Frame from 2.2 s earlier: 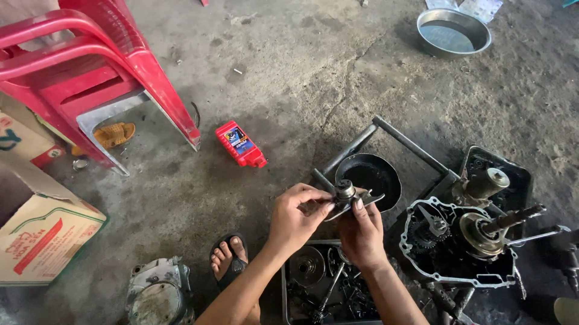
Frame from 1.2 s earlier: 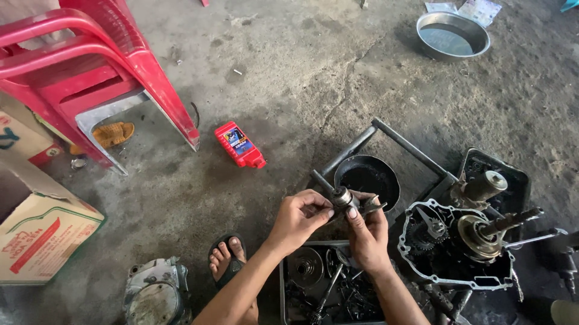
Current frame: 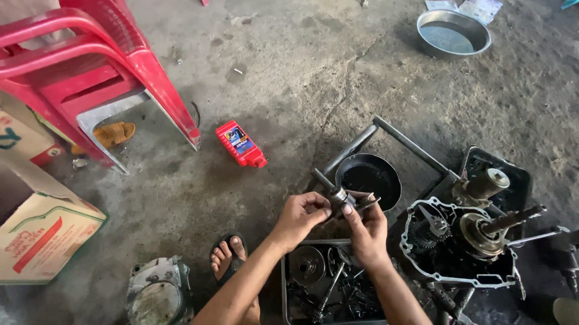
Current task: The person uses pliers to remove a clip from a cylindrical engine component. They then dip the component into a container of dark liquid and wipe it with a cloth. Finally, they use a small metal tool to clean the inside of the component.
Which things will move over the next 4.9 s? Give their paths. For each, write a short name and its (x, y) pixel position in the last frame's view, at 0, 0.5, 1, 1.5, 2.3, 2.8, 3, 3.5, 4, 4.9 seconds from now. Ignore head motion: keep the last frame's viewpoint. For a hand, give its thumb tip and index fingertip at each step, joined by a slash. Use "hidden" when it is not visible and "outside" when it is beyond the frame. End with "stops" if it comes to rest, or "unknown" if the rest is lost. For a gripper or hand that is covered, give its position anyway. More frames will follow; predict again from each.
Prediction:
cylindrical metal shift drum: (341, 200) (343, 201) (342, 202) (350, 205) (426, 256) (439, 275) (450, 283) (450, 285) (448, 285) (450, 299)
metal shift fork with ring: (355, 208) (356, 210) (355, 210) (366, 214) (440, 271) (451, 291) (462, 297) (467, 300) (465, 301) (466, 315)
left hand: (328, 212)/(329, 211) (330, 215)/(330, 213) (327, 215)/(326, 213) (336, 218)/(335, 211) (412, 277)/(405, 269) (425, 295)/(419, 286) (429, 300)/(422, 291) (437, 308)/(423, 301) (428, 308)/(413, 299) (439, 324)/(439, 284)
right hand: (347, 208)/(348, 196) (349, 210)/(349, 198) (350, 211)/(349, 199) (355, 216)/(355, 202) (438, 269)/(417, 240) (451, 286)/(429, 258) (462, 295)/(442, 262) (463, 298)/(446, 267) (468, 306)/(447, 274) (469, 319)/(436, 279)

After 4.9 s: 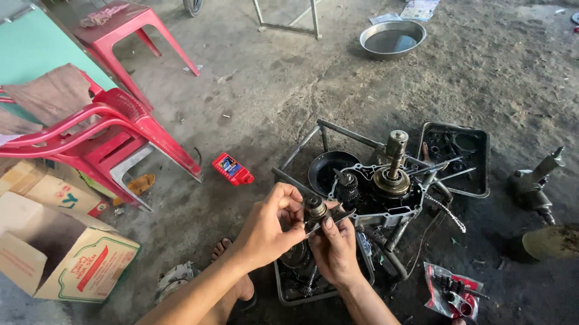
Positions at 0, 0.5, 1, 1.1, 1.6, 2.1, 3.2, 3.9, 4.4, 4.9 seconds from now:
cylindrical metal shift drum: (316, 211) (316, 210) (315, 209) (316, 209) (310, 224) (308, 226) (304, 224) (293, 218) (298, 226) (311, 220)
metal shift fork with ring: (328, 219) (330, 218) (331, 217) (331, 215) (332, 209) (328, 211) (313, 212) (312, 232) (312, 248) (309, 243)
left hand: (305, 225)/(300, 200) (303, 225)/(298, 210) (303, 226)/(297, 208) (304, 226)/(304, 198) (318, 244)/(313, 214) (316, 245)/(306, 216) (304, 232)/(297, 208) (285, 225)/(295, 190) (280, 233)/(297, 211) (296, 224)/(305, 188)
right hand: (329, 220)/(318, 206) (327, 218)/(323, 206) (329, 216)/(320, 202) (334, 212)/(321, 201) (327, 210)/(320, 211) (323, 214)/(317, 215) (323, 208)/(308, 225) (307, 248)/(307, 215) (309, 252)/(323, 236) (310, 244)/(322, 246)

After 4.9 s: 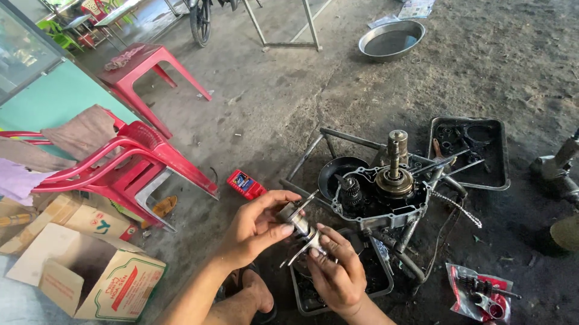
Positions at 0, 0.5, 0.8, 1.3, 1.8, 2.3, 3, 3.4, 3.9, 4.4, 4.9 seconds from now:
cylindrical metal shift drum: (303, 227) (301, 232) (301, 232) (321, 241) (323, 233) (306, 263) (313, 264) (320, 266) (316, 259) (319, 257) hidden
metal shift fork with ring: (303, 250) (294, 248) (297, 248) (298, 222) (280, 221) (290, 220) (314, 234) (317, 235) (314, 222) (267, 208) (295, 227)
left hand: (288, 232)/(296, 197) (287, 221)/(300, 200) (284, 220)/(294, 202) (319, 231)/(306, 211) (268, 193)/(292, 212) (271, 198)/(290, 207) (301, 242)/(304, 229) (295, 237)/(301, 231) (305, 225)/(300, 199) (276, 207)/(284, 216) (297, 204)/(313, 221)
right hand: (306, 251)/(316, 252) (304, 257)/(319, 252) (307, 256)/(324, 244) (312, 237)/(317, 233) (335, 218)/(322, 227) (298, 250)/(308, 223) (320, 231)/(312, 236) (325, 230)/(318, 239) (325, 223)/(311, 227) (316, 253)/(321, 249) (335, 273)/(344, 272)

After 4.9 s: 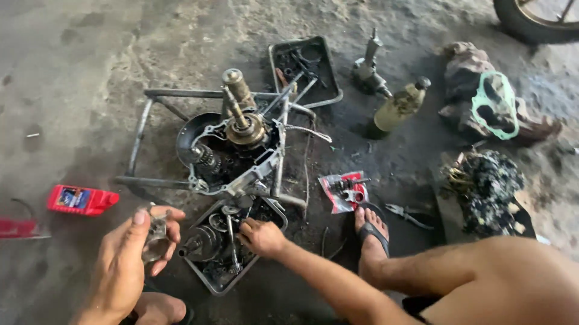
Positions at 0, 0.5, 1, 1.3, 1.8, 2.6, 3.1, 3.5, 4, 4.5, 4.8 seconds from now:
metal shift fork with ring: (155, 238) (148, 217) (141, 227) (143, 229) (161, 243) (165, 251) (168, 251) (173, 248) stops
thin-tipped circlip pliers: (333, 246) (324, 258) (288, 255) (205, 263) (190, 307) (198, 293) (200, 287) (201, 284) (181, 298) (188, 294) (192, 292)
left hand: (140, 212)/(178, 216) (100, 198)/(176, 194) (106, 210)/(166, 192) (177, 244)/(162, 201) (194, 259)/(188, 215) (198, 255)/(188, 223) (199, 253)/(192, 232) (201, 247)/(191, 230) (195, 246)/(188, 232) (194, 253)/(177, 220) (201, 257)/(188, 230)
right hand: (239, 238)/(246, 231) (328, 247)/(321, 240) (301, 261)/(298, 251) (227, 251)/(218, 256) (219, 260)/(201, 246) (221, 260)/(199, 224) (223, 263)/(201, 229) (222, 264)/(202, 228) (218, 260)/(192, 226) (215, 269)/(195, 231) (217, 266)/(195, 236)

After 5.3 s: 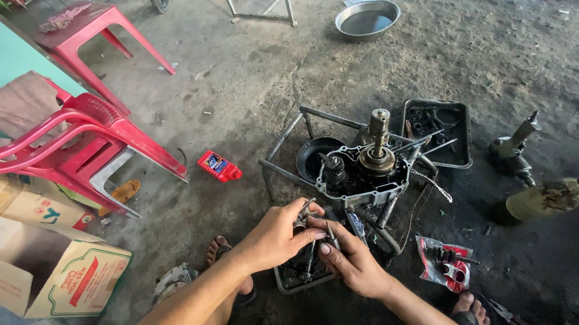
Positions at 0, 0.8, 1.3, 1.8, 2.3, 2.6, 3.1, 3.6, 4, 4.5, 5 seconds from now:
metal shift fork with ring: (304, 217) (302, 218) (300, 214) (300, 223) (302, 222) (304, 222) (309, 221) (305, 223) (306, 224) (303, 222) (324, 230)
thin-tipped circlip pliers: (333, 241) (330, 243) (329, 240) (333, 245) (337, 243) (336, 245) (337, 245) (337, 246) (334, 247) (335, 247) (349, 233)
left hand: (320, 233)/(317, 210) (322, 230)/(318, 217) (319, 227)/(317, 213) (321, 243)/(319, 224) (326, 235)/(320, 216) (327, 242)/(325, 217) (329, 237)/(328, 207) (326, 239)/(324, 216) (325, 240)/(318, 224) (328, 243)/(320, 218) (315, 252)/(327, 212)
right hand: (321, 250)/(310, 222) (318, 249)/(313, 223) (317, 246)/(312, 218) (320, 254)/(311, 225) (325, 250)/(315, 224) (325, 256)/(318, 215) (323, 253)/(319, 224) (323, 255)/(312, 229) (321, 257)/(312, 232) (322, 255)/(316, 230) (322, 234)/(322, 231)

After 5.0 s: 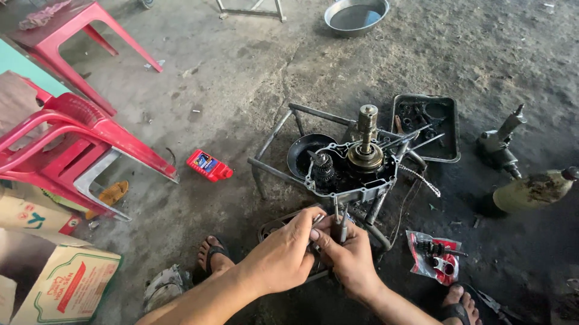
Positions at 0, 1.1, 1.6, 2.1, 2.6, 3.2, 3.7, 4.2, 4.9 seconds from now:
metal shift fork with ring: (316, 229) (304, 229) (294, 222) (294, 227) (301, 229) (302, 235) (296, 226) (312, 227) (308, 237)
thin-tipped circlip pliers: (341, 231) (332, 232) (329, 235) (321, 245) (317, 246) (310, 252) (327, 241) (342, 228) (337, 235)
left hand: (307, 251)/(318, 211) (304, 243)/(308, 212) (281, 193)/(312, 206) (285, 199)/(292, 224) (293, 206)/(298, 228) (293, 212)/(288, 233) (285, 206)/(292, 222) (288, 212)/(300, 224) (278, 222)/(290, 182)
right hand: (314, 233)/(314, 229) (313, 233)/(313, 235) (317, 235)/(317, 228) (307, 245)/(302, 231) (305, 248)/(311, 251) (299, 255)/(305, 256) (306, 240)/(316, 248) (325, 219)/(323, 223) (318, 223)/(316, 228)

